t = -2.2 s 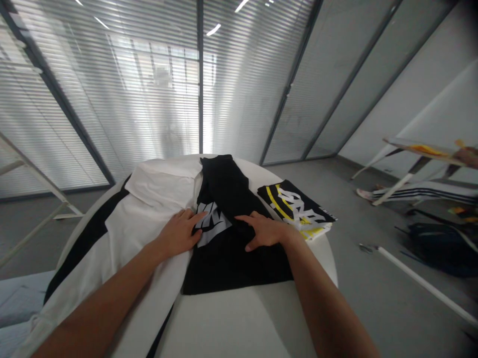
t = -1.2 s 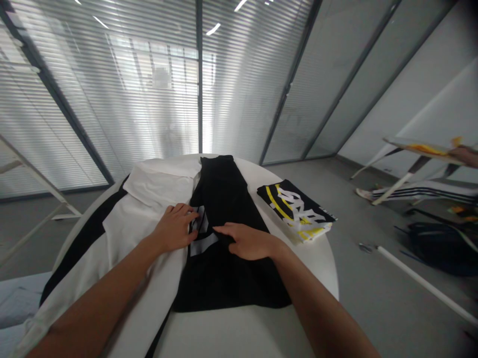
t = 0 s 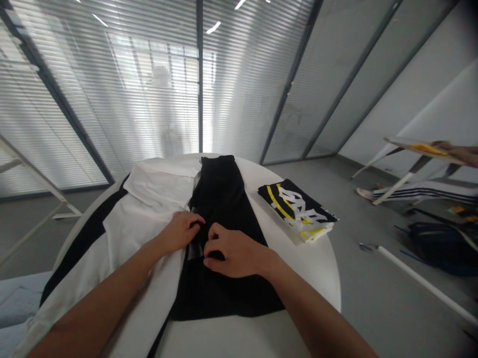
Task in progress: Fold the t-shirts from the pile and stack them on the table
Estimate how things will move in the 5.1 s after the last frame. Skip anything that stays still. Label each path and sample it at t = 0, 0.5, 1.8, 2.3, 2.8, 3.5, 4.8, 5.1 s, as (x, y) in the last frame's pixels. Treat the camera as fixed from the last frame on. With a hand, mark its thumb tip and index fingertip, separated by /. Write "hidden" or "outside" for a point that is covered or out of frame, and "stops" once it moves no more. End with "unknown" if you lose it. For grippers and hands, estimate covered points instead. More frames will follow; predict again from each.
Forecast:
black t-shirt with gray logo: (226, 241) (225, 240) (224, 260) (226, 266) (227, 267) (228, 267) (228, 276) (229, 275)
left hand: (197, 225)/(206, 224) (195, 223)/(205, 217) (200, 226)/(206, 217) (202, 225)/(204, 225) (203, 227)/(207, 216) (205, 225)/(209, 218) (203, 220)/(207, 217) (199, 214)/(200, 202)
right hand: (208, 264)/(205, 261) (197, 280)/(193, 284) (234, 215)/(236, 211) (234, 217)/(234, 207) (233, 223)/(235, 205) (230, 224)/(230, 207) (239, 209)/(237, 203) (241, 210)/(244, 195)

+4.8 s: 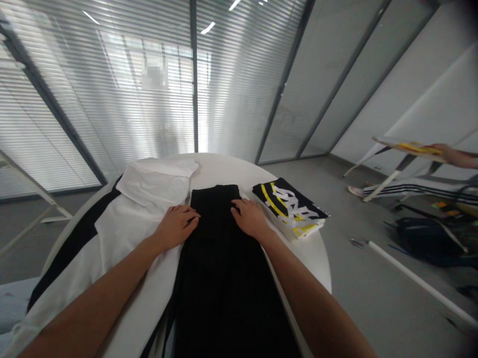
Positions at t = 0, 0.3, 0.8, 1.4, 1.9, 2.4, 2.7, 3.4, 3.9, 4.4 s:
left hand: (197, 219)/(201, 216) (194, 213)/(195, 202) (196, 203)/(196, 191) (203, 203)/(202, 202) (200, 207)/(198, 205) (197, 205)/(197, 199) (198, 203)/(198, 196) (198, 199)/(194, 196) (198, 204)/(195, 205) (192, 206)/(198, 209)
right hand: (233, 208)/(232, 201) (236, 209)/(239, 193) (238, 204)/(241, 192) (240, 203)/(239, 200) (238, 207)/(238, 203) (241, 206)/(241, 195) (243, 203)/(243, 190) (242, 205)/(237, 191) (244, 204)/(243, 203) unknown

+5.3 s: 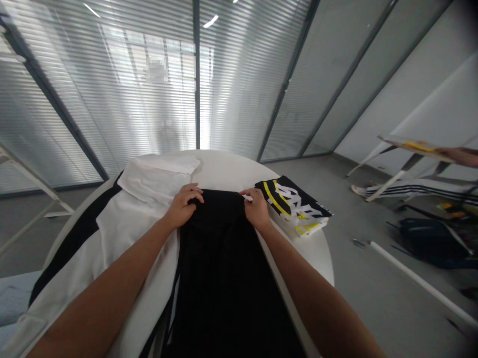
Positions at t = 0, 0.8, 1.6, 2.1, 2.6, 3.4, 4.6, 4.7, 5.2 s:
left hand: (192, 208)/(203, 202) (198, 202)/(207, 196) (196, 200)/(194, 194) (200, 196)/(199, 185) (202, 199)/(200, 189) (199, 201)/(196, 192) (197, 192)/(193, 183) (196, 193)/(193, 184) (196, 195)/(194, 190)
right hand: (249, 201)/(240, 195) (230, 216)/(226, 199) (235, 206)/(238, 193) (241, 204)/(243, 192) (241, 207)/(238, 196) (244, 208)/(236, 194) (244, 200)/(245, 189) (241, 202)/(242, 191) (245, 198)/(244, 195)

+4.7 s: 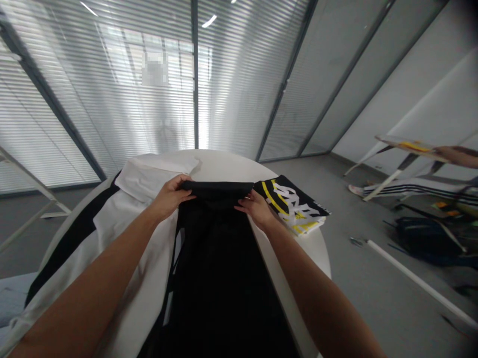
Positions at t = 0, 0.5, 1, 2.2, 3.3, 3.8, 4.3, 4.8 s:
left hand: (194, 193)/(191, 184) (194, 195)/(192, 189) (186, 199)/(194, 197) (195, 202)/(192, 200) (213, 212)/(213, 199) (200, 202)/(197, 197) (196, 204)/(199, 194) (195, 203)/(200, 194)
right hand: (239, 201)/(241, 190) (243, 198)/(242, 194) (247, 196)/(244, 196) (228, 208)/(232, 196) (229, 206)/(235, 195) (238, 202)/(240, 195) (243, 201)/(243, 193) (244, 202)/(244, 190)

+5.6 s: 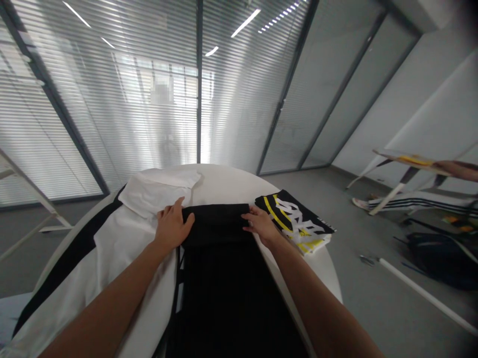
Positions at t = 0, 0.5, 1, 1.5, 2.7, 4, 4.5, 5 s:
black t-shirt with gray logo: (229, 283) (232, 278) (230, 275) (228, 267) (226, 258) (224, 246) stops
left hand: (192, 214)/(185, 199) (192, 213)/(181, 199) (197, 215)/(193, 211) (195, 212)/(191, 205) (194, 230)/(199, 225) (203, 229)/(209, 217) (201, 222)/(194, 207) (200, 219)/(195, 204)
right hand: (243, 216)/(241, 210) (245, 209)/(245, 205) (247, 207)/(248, 202) (251, 209)/(252, 202) (259, 215)/(254, 218) (249, 219)/(241, 211) (241, 223)/(242, 207) (249, 225)/(251, 205)

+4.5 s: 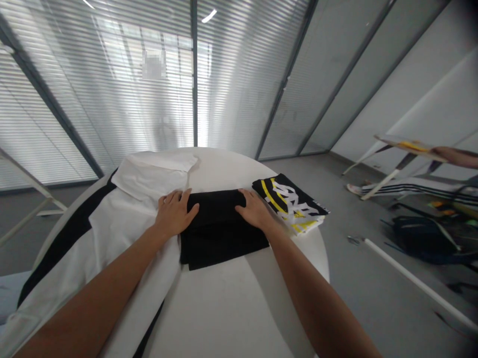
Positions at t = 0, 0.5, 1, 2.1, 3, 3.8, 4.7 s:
black t-shirt with gray logo: (220, 228) (220, 228) (221, 231) (218, 224) (217, 208) (217, 210) (213, 211)
left hand: (197, 204)/(191, 190) (196, 201)/(191, 187) (195, 200)/(187, 191) (194, 197)/(189, 191) (189, 196)/(189, 183) (190, 196)/(194, 195) (207, 213)/(205, 196)
right hand: (237, 206)/(239, 190) (246, 208)/(248, 188) (245, 200)/(249, 195) (230, 206)/(230, 194) (249, 189)/(247, 188) unknown

